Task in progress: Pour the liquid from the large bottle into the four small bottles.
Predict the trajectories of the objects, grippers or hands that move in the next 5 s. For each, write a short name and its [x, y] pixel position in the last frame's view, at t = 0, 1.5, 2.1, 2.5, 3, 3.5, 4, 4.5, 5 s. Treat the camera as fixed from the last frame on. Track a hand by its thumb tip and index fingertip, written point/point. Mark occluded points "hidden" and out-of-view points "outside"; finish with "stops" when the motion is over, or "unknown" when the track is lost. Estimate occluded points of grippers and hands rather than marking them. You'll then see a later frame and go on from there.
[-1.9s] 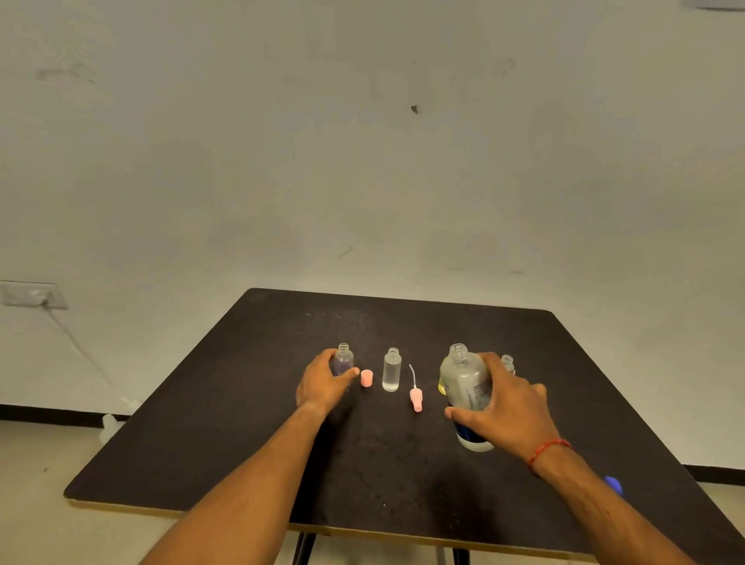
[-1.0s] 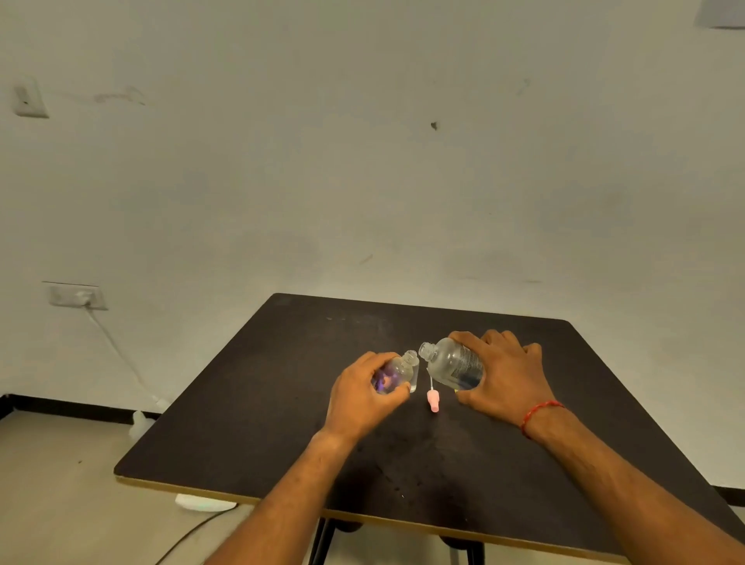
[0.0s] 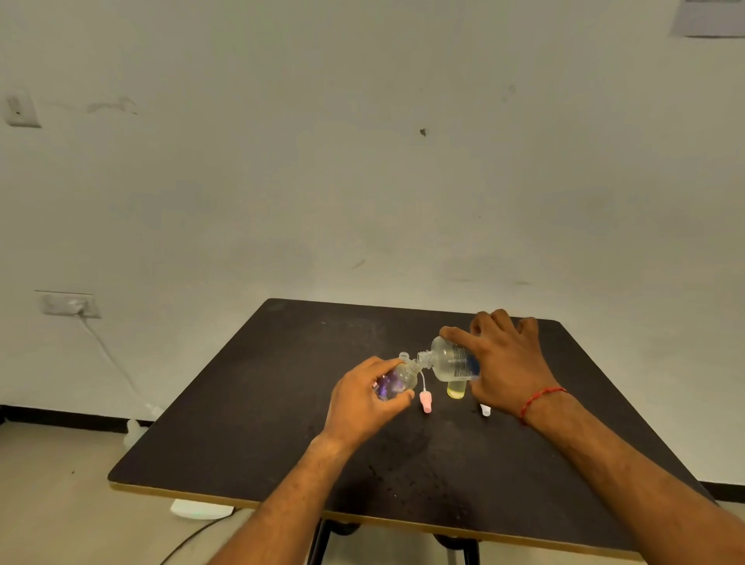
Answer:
large clear bottle with blue label: [459, 360] [461, 348] [460, 346] [459, 343] [458, 341] [455, 341] [458, 376] [469, 407] [478, 402]
small bottle with purple label: [397, 380] [402, 376] [403, 375] [403, 375] [403, 374] [402, 376] [390, 376] [352, 368] [351, 370]
left hand: [412, 390]/[404, 362] [418, 385]/[406, 354] [418, 383]/[408, 354] [418, 384]/[406, 353] [418, 383]/[406, 354] [416, 384]/[404, 354] [402, 382]/[391, 352] [362, 373]/[350, 354] [358, 376]/[346, 357]
right hand: [462, 377]/[443, 323] [474, 374]/[444, 321] [480, 375]/[444, 324] [479, 375]/[444, 322] [479, 374]/[441, 321] [478, 377]/[443, 321] [441, 390]/[461, 339] [446, 412]/[477, 366] [453, 409]/[486, 365]

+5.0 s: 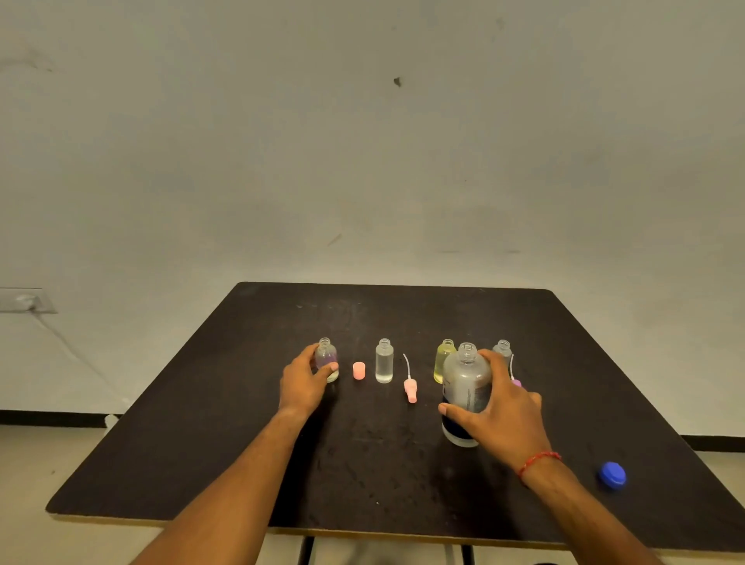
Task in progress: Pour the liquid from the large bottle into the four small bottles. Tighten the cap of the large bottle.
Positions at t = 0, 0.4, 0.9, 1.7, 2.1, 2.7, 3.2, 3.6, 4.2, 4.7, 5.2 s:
large clear bottle with blue label: [466, 395] [481, 399] [551, 411] [646, 413] [632, 412] [629, 412] [625, 411] [618, 411] [616, 408] stops
blue screw cap: [612, 474] [612, 474] [612, 474] [612, 474] [614, 469] [648, 404] [618, 359] [610, 363] stops
left hand: [336, 366]/[323, 346] [328, 360]/[305, 341] [460, 408]/[457, 376] [578, 439]/[572, 392] [595, 441]/[566, 390] stops
right hand: [438, 405]/[475, 352] [444, 405]/[482, 353] [487, 411]/[526, 361] [568, 429]/[607, 376] [585, 474]/[605, 431] [627, 411]/[629, 392] [604, 368]/[602, 348] [581, 364]/[607, 353] [587, 358]/[611, 335] [588, 364]/[606, 334] [588, 369]/[600, 337]

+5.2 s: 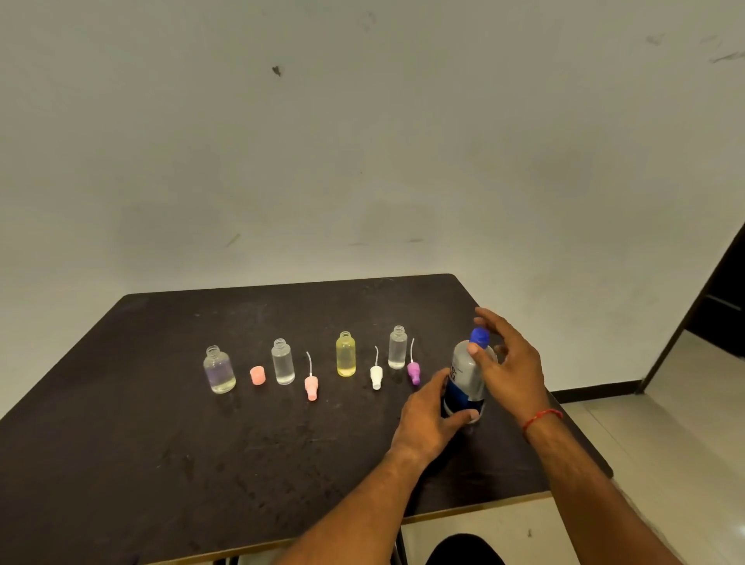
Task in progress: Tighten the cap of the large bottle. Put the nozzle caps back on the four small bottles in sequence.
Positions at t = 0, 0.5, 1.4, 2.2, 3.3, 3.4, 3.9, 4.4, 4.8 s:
large clear bottle with blue label: [467, 380] [464, 380] [468, 379] [494, 365] [518, 425] stops
blue screw cap: [480, 337] [480, 336] [480, 336] [496, 326] stops
purple spray nozzle: [413, 372] [413, 372] [413, 372] [413, 372] [413, 366] [419, 364] [450, 315] [450, 315] [436, 326]
left hand: [476, 410]/[458, 371] [477, 410]/[458, 372] [476, 410]/[456, 371] [473, 404]/[446, 367] [408, 350]/[399, 343] [407, 350]/[399, 344] [413, 349]/[407, 340] [413, 357]/[407, 346] [420, 362]/[414, 348]
right hand: [465, 346]/[474, 314] [468, 342]/[482, 315] [457, 338]/[479, 316] [464, 359]/[497, 329] [411, 364]/[414, 368] [415, 362]/[417, 364] [441, 314]/[449, 311] [440, 313]/[448, 312] [429, 326]/[433, 323]

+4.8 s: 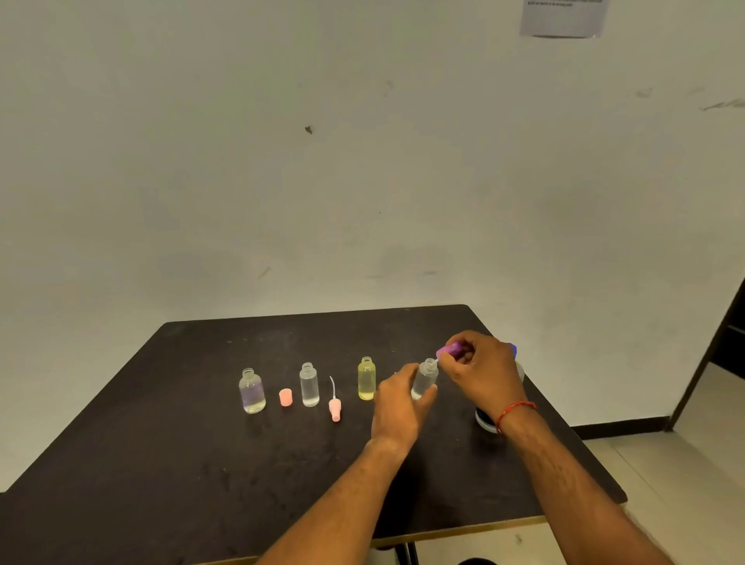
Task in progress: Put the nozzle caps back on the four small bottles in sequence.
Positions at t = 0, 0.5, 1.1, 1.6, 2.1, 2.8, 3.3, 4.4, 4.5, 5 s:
purple spray nozzle: [449, 351] [441, 357] [436, 359] [435, 357] [436, 355] [436, 357] [436, 357] [432, 346] [429, 346] [431, 353]
left hand: [435, 384]/[429, 371] [442, 390]/[432, 371] [444, 390]/[436, 374] [443, 388]/[436, 371] [444, 384]/[437, 368] [445, 388]/[438, 370] [443, 388]/[434, 372] [409, 389]/[400, 382] [395, 391]/[393, 391] [376, 395]/[376, 399]
right hand: [442, 350]/[446, 347] [431, 364]/[435, 361] [431, 366]/[439, 335] [426, 365]/[439, 336] [427, 363]/[442, 335] [430, 368]/[436, 333] [429, 368]/[427, 347] [427, 354]/[433, 336] [424, 355]/[430, 337] [426, 362]/[431, 346]

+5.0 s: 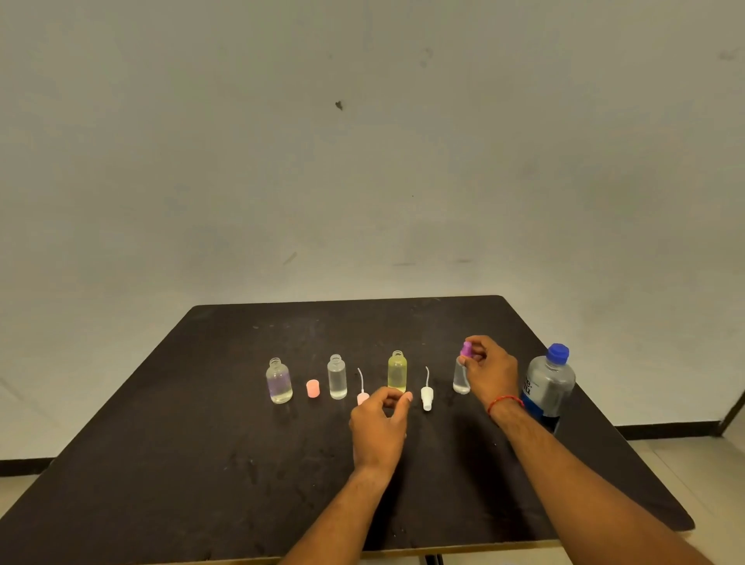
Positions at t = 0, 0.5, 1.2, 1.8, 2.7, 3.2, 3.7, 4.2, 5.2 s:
small yellow bottle: [397, 372] [397, 372] [399, 371] [404, 374] [413, 379] [413, 379] [413, 378] [413, 379] [407, 378]
white spray nozzle: [427, 397] [427, 397] [434, 381] [450, 332] [414, 346] [414, 348] [414, 349] [417, 350] [411, 355]
left hand: [408, 393]/[408, 397] [404, 387]/[395, 384] [409, 377]/[403, 364] [414, 378]/[403, 360] [426, 381]/[418, 361] [425, 383]/[418, 361] [425, 382]/[421, 365] [424, 383]/[421, 363] [423, 379]/[417, 383]
right hand: [462, 359]/[467, 342] [454, 362]/[465, 347] [429, 393]/[436, 397] [449, 342]/[451, 327] [416, 361]/[419, 350] [409, 363]/[418, 349] [410, 363]/[422, 336] [414, 364]/[418, 342] [410, 364]/[410, 358]

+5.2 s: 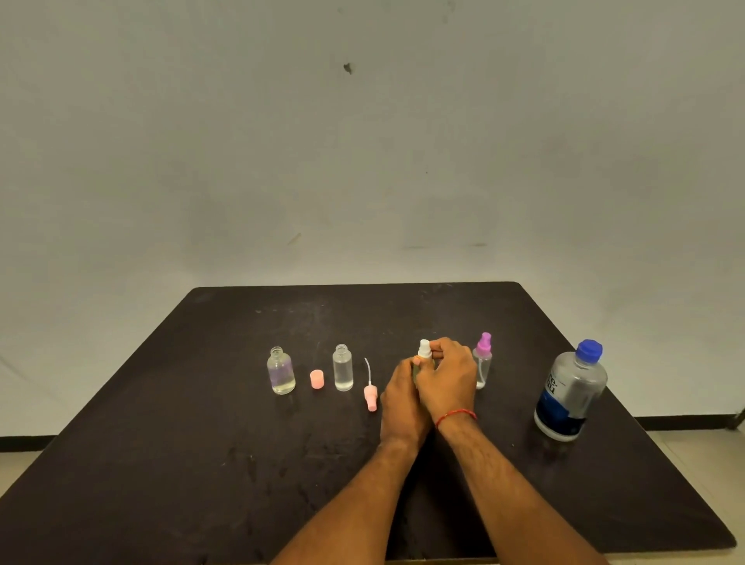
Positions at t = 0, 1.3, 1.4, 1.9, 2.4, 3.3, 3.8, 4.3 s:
small slim clear bottle: [342, 367] [342, 367] [342, 367] [346, 368] [354, 370] stops
small yellow bottle: [419, 374] [408, 359] stops
pink spray nozzle: [371, 396] [371, 396] [368, 394] [396, 351] [389, 345] [362, 348] stops
left hand: [436, 374]/[429, 377] [344, 372]/[324, 358] [354, 372]/[327, 355] [356, 372]/[350, 358] [364, 375]/[356, 357] [368, 378]/[363, 359] stops
right hand: [422, 357]/[422, 351] [363, 386]/[379, 379] [359, 389]/[373, 386] [396, 359]/[389, 341] [397, 348]/[383, 336] [352, 355]/[368, 348] [349, 354]/[373, 325] [357, 352]/[373, 323]

